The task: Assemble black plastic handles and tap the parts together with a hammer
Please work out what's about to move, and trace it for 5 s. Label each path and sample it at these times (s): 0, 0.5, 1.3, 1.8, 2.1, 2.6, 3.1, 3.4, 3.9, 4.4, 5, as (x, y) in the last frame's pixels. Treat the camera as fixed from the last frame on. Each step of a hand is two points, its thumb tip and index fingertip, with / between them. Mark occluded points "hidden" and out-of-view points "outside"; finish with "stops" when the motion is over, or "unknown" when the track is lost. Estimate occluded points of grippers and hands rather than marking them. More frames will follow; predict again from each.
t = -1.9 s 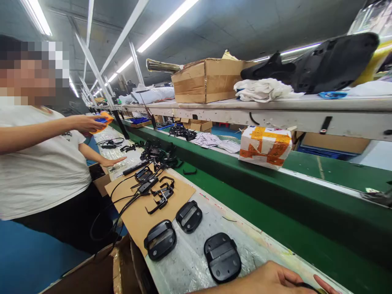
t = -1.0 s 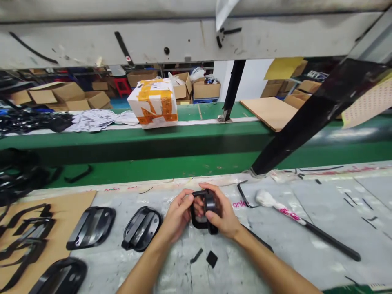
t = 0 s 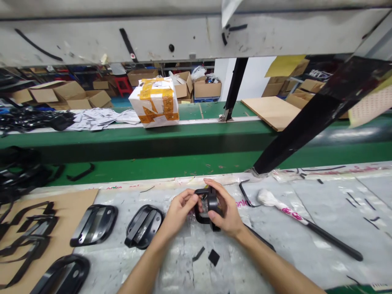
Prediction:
black plastic plate with loop handle: (206, 207) (207, 207) (207, 208) (210, 206) (205, 208) (197, 207) (202, 199) (194, 197) (195, 202) (197, 208) (198, 209)
small hammer with yellow tip: (251, 229) (251, 229) (251, 229) (251, 229) (251, 229) (251, 229) (251, 229) (251, 229) (230, 212) (222, 240) (219, 242)
left hand: (200, 194)/(200, 200) (202, 197)/(202, 199) (195, 191)/(197, 203) (196, 190)/(201, 206) (194, 188)/(195, 206) (180, 187)/(184, 209) (183, 183)/(184, 198) (178, 182)/(176, 198) (189, 190)/(182, 205) (192, 194)/(182, 209) (191, 196)/(184, 213)
right hand: (206, 212)/(206, 183) (208, 215)/(206, 184) (210, 217)/(205, 185) (214, 209)/(206, 180) (209, 212)/(205, 182) (190, 236)/(205, 187) (200, 227)/(208, 182) (197, 224)/(201, 181) (238, 222)/(241, 230) (228, 253)/(221, 266) (226, 260)/(222, 269)

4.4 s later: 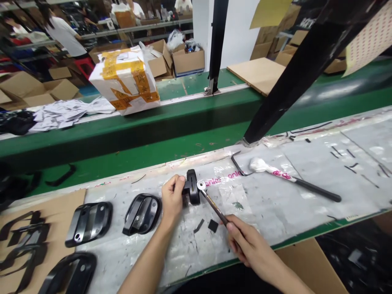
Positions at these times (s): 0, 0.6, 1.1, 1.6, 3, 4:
black plastic plate with loop handle: (191, 188) (192, 188) (191, 189) (176, 206) (189, 180) (192, 187)
small hammer with yellow tip: (217, 212) (215, 214) (217, 212) (231, 209) (227, 196) (233, 198)
left hand: (183, 175)/(176, 191) (182, 178)/(179, 195) (181, 178)/(178, 192) (162, 181)/(158, 195) (180, 172)/(178, 189) (185, 177)/(181, 194)
right hand: (225, 221)/(221, 232) (224, 226)/(221, 234) (226, 224)/(220, 232) (238, 223)/(230, 225) (231, 212)/(224, 205) (238, 219)/(236, 224)

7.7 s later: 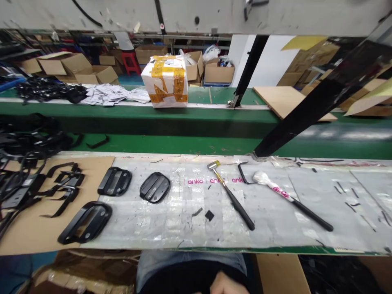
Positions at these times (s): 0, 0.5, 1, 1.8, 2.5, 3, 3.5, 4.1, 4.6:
black plastic plate with loop handle: hidden (226, 230) (224, 222) (174, 228) hidden hidden hidden hidden hidden
small hammer with yellow tip: (232, 196) (232, 196) (232, 196) (222, 188) (219, 181) stops
black slotted plastic plate: (155, 187) (155, 187) (155, 187) (155, 187) (155, 187) (155, 187) (155, 187) (161, 183) (194, 163)
black U-shaped handle piece: hidden hidden hidden hidden hidden (45, 201) (81, 158) (193, 175) (208, 165)

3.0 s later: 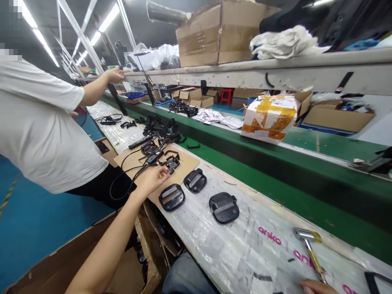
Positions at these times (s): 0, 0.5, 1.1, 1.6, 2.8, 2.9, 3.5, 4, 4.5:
black slotted plastic plate: (224, 207) (224, 207) (231, 207) (279, 213) (277, 221) (277, 222) (294, 239) (299, 247) (299, 250)
black U-shaped handle piece: (167, 169) (203, 157) (282, 229) (310, 232) hidden hidden (289, 225) (290, 230) (290, 232)
left hand: (170, 176)/(166, 178) (206, 165)/(203, 166) (256, 217)/(253, 202) (285, 197)/(276, 209) (285, 206)/(283, 217) (287, 206)/(284, 218) (302, 224)/(291, 222) (301, 216)/(296, 228) (303, 219)/(291, 230)

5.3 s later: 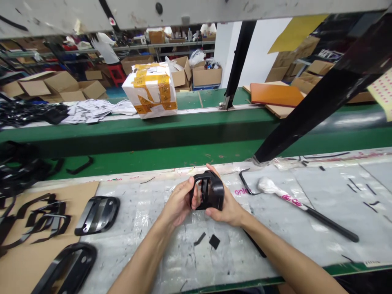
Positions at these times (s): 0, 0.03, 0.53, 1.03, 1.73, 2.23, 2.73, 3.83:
small hammer with yellow tip: (250, 237) (250, 237) (250, 237) (236, 208) (217, 231) (225, 230) (228, 208) (222, 223)
black slotted plastic plate: (212, 191) (212, 191) (201, 192) (196, 195) (201, 198) (199, 198) (216, 197) (197, 192)
black U-shaped handle piece: (195, 191) (195, 191) (188, 190) (188, 196) (189, 199) (190, 200) (200, 204) (186, 192)
left hand: (194, 176)/(195, 196) (193, 175)/(195, 196) (185, 173)/(183, 191) (188, 180)/(183, 194) (192, 185)/(188, 202) (189, 179)/(187, 195) (203, 185)/(203, 193) (195, 184)/(188, 198)
right hand: (205, 212)/(208, 164) (205, 212)/(209, 164) (207, 213)/(207, 180) (241, 216)/(238, 215) (233, 237)/(232, 241) (230, 237)/(233, 246) (217, 217)/(225, 223) (227, 228)/(227, 235)

